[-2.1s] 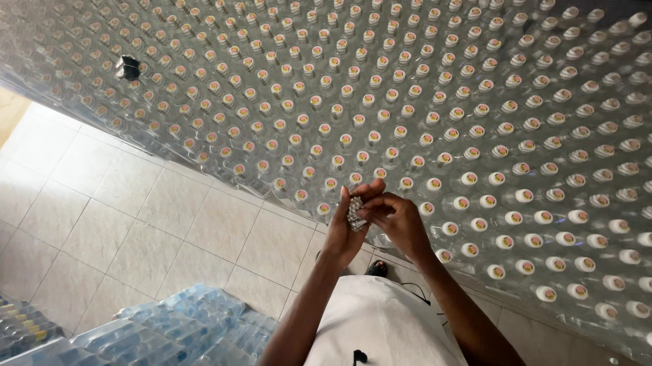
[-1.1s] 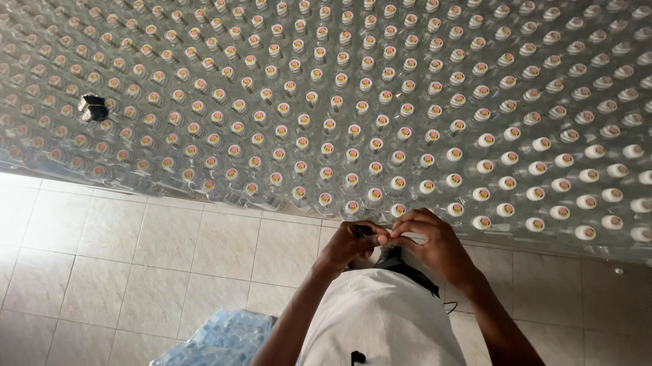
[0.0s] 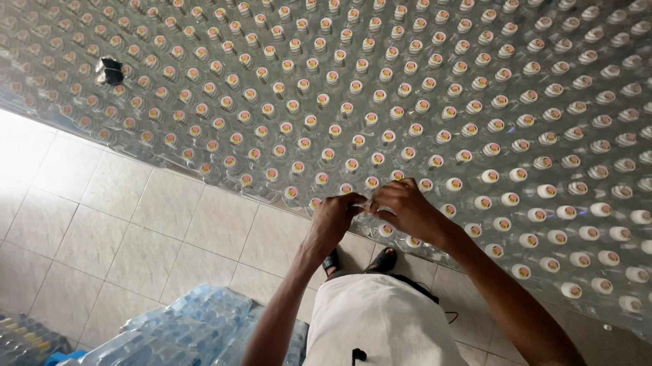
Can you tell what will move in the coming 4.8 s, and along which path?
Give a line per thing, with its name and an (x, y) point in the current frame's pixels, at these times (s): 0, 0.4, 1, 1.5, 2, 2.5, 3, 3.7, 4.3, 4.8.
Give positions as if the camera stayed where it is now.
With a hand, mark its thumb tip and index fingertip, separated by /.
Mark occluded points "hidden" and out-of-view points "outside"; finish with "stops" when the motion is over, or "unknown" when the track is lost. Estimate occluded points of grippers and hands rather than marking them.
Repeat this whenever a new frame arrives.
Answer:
bundle of clear printed plastic cap seals: hidden hidden hidden hidden hidden hidden (355, 227) (349, 225) (357, 238) (381, 238)
clear plastic cap seal: (364, 206) (366, 206) (367, 208) (371, 208) (392, 229) stops
clear plastic cap seal: hidden hidden hidden hidden hidden hidden hidden hidden (382, 242) (409, 244)
left hand: (360, 209)/(366, 203) (364, 216)/(370, 198) (362, 218)/(368, 188) (365, 216)/(373, 191) (364, 216)/(372, 203) (374, 216)/(373, 196) (342, 202)/(364, 196) (340, 200)/(359, 195) (379, 238)/(382, 239) (407, 238)/(406, 238)
right hand: (375, 217)/(376, 213) (374, 217)/(369, 204) (375, 215)/(371, 199) (374, 218)/(373, 200) (395, 233)/(396, 216) (400, 241)/(399, 226) (356, 231)/(365, 221) (365, 218)/(362, 211) (385, 250)/(389, 238) (414, 243)/(414, 242)

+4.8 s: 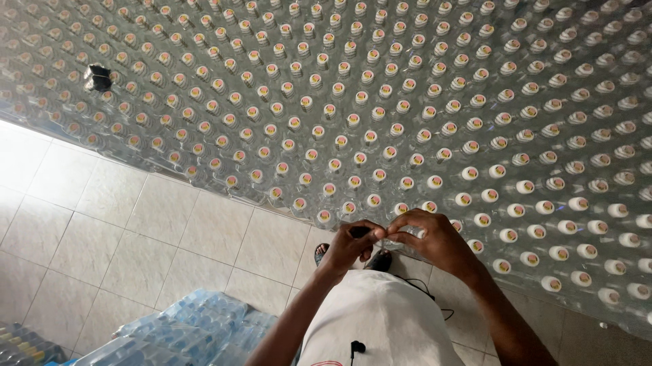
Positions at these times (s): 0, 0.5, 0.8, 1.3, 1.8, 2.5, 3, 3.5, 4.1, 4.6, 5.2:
bundle of clear printed plastic cap seals: (359, 233) (363, 231) (365, 228) (350, 218) hidden hidden hidden hidden hidden hidden (312, 227)
clear plastic cap seal: (385, 238) (388, 224) (391, 225) (382, 221) (377, 192) (375, 194) (375, 197) (376, 197) (376, 197) (376, 197) hidden
left hand: (383, 232)/(384, 232) (384, 225)/(389, 226) (388, 230)/(390, 222) (375, 227)/(375, 219) (373, 193)/(377, 186) (365, 198)/(375, 187) (370, 207)/(377, 192) (351, 205)/(357, 185) (333, 215)/(336, 201) (320, 203)/(329, 199) (306, 196)/(328, 196)
right hand: (389, 236)/(390, 235) (399, 223)/(396, 214) (399, 224)/(394, 220) (393, 222)/(391, 223) (386, 195)/(388, 194) (384, 196)/(384, 195) (384, 199)/(383, 198) (377, 207)/(371, 190) (373, 207)/(369, 189) (373, 209)/(366, 190) (321, 221)/(332, 215)

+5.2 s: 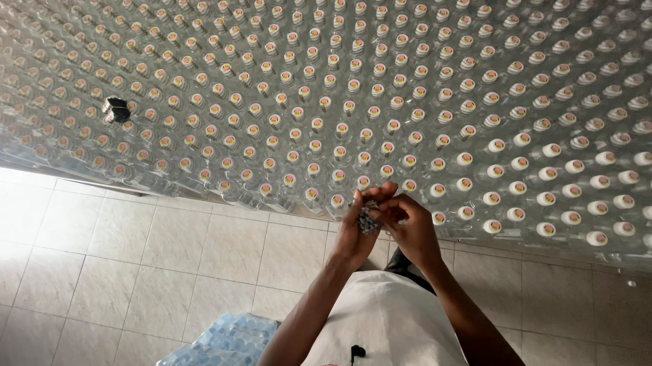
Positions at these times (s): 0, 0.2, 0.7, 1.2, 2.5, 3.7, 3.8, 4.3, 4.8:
bundle of clear printed plastic cap seals: (368, 218) (368, 220) (383, 218) (436, 222) hidden hidden hidden hidden (477, 175)
clear plastic cap seal: hidden hidden hidden (466, 221) (507, 141) (504, 143) (503, 142) (501, 143) (511, 142)
left hand: (356, 189)/(379, 185) (356, 193)/(377, 191) (370, 194)/(391, 195) (463, 219)/(463, 222) (496, 140)/(499, 134) (500, 151)/(499, 128) (499, 153)/(501, 128) (491, 156)/(498, 131) (481, 147)/(481, 144)
right hand: (371, 213)/(380, 206) (373, 216)/(377, 212) (391, 219)/(396, 207) (477, 224)/(477, 219) (520, 140)/(523, 137) (510, 152)/(504, 137) (510, 150)/(503, 136) (516, 146)/(508, 132) (516, 154)/(505, 135)

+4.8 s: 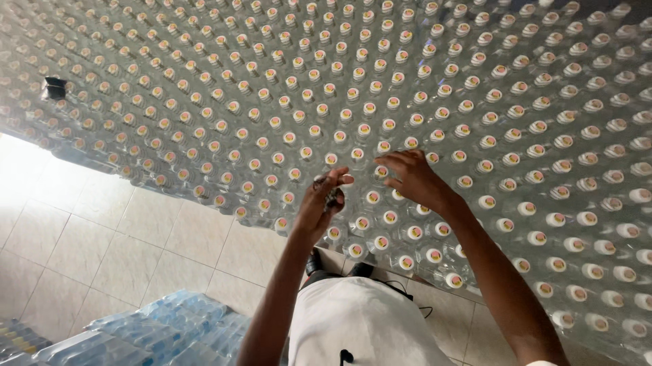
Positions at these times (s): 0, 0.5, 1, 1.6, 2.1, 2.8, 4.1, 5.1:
bundle of clear printed plastic cap seals: (331, 198) (313, 214) (296, 228) (293, 227) hidden hidden hidden (274, 214)
clear plastic cap seal: hidden hidden (303, 224) (310, 244) (341, 175) (342, 176) (345, 178) hidden
left hand: (334, 172)/(346, 169) (299, 185)/(319, 183) (297, 203)/(310, 216) (312, 237)/(319, 231) (336, 171)/(339, 167) (339, 184)/(344, 172) (335, 186)/(344, 161) (264, 188)/(283, 182)
right hand: (385, 184)/(375, 164) (319, 209)/(326, 201) (297, 231)/(306, 212) (306, 250)/(310, 248) (351, 176)/(350, 178) (351, 180)/(353, 179) (351, 185)/(349, 175) (280, 209)/(288, 204)

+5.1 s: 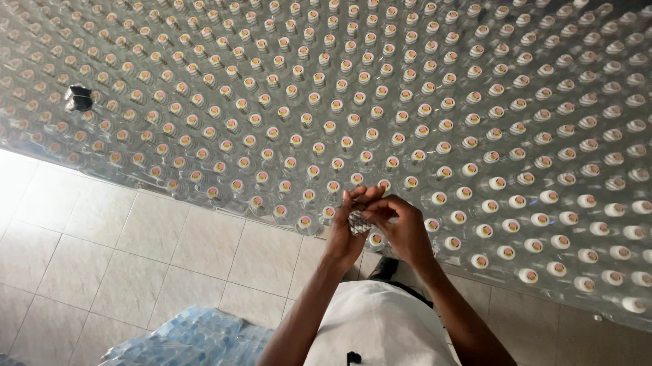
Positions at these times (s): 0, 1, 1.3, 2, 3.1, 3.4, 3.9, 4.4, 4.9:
bundle of clear printed plastic cap seals: (358, 220) (374, 230) (390, 235) (365, 213) hidden hidden (346, 226) (342, 230) (348, 234)
clear plastic cap seal: hidden (401, 233) (422, 239) (397, 209) (382, 205) (382, 207) hidden hidden hidden
left hand: (344, 193)/(365, 186) (397, 229)/(400, 233) (419, 243)/(418, 233) (395, 207)/(389, 202) (375, 214)/(379, 192) (375, 213)/(375, 190) (338, 206)/(353, 198) (326, 206)/(349, 200) (338, 210)/(357, 205)
right hand: (362, 214)/(368, 208) (405, 238)/(405, 222) (430, 238)/(427, 232) (405, 214)/(408, 210) (387, 215)/(382, 205) (384, 217)/(380, 201) (344, 234)/(353, 221) (349, 226)/(348, 220) (354, 227)/(361, 221)

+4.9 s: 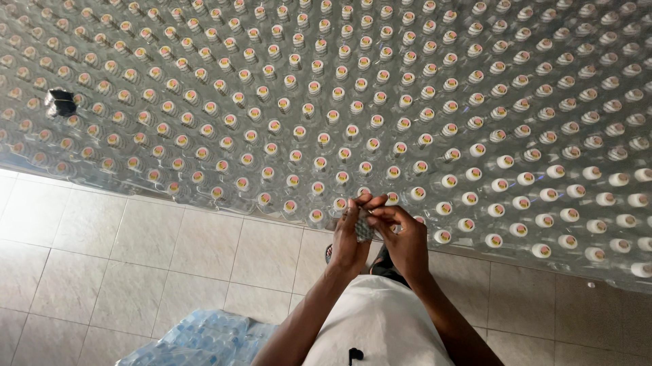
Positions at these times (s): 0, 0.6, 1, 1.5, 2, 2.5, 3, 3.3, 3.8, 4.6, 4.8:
bundle of clear printed plastic cap seals: (363, 226) (390, 235) (403, 221) hidden hidden hidden (367, 200) (366, 219) (367, 227) (370, 250) (359, 242)
clear plastic cap seal: hidden (421, 235) (442, 221) (432, 182) (430, 186) (424, 190) (399, 195) hidden hidden hidden hidden
clear plastic cap seal: hidden hidden hidden hidden hidden hidden hidden hidden hidden (400, 258) (392, 245)
left hand: (350, 201)/(370, 195) (413, 235)/(416, 235) (435, 218)/(431, 214) (423, 182)/(423, 179) (421, 183)/(420, 184) (418, 202)/(418, 182) (391, 193)/(390, 185) (359, 194)/(374, 189) (359, 201)/(379, 195) (398, 259)/(397, 246) (388, 242)/(383, 234)
right hand: (369, 218)/(375, 212) (417, 240)/(422, 231) (446, 228)/(448, 224) (434, 183)/(434, 182) (435, 184)/(435, 181) (428, 194)/(428, 194) (425, 199)/(421, 181) (418, 202)/(419, 188) (369, 221)/(371, 215) (404, 262)/(407, 258) (400, 252)/(405, 248)

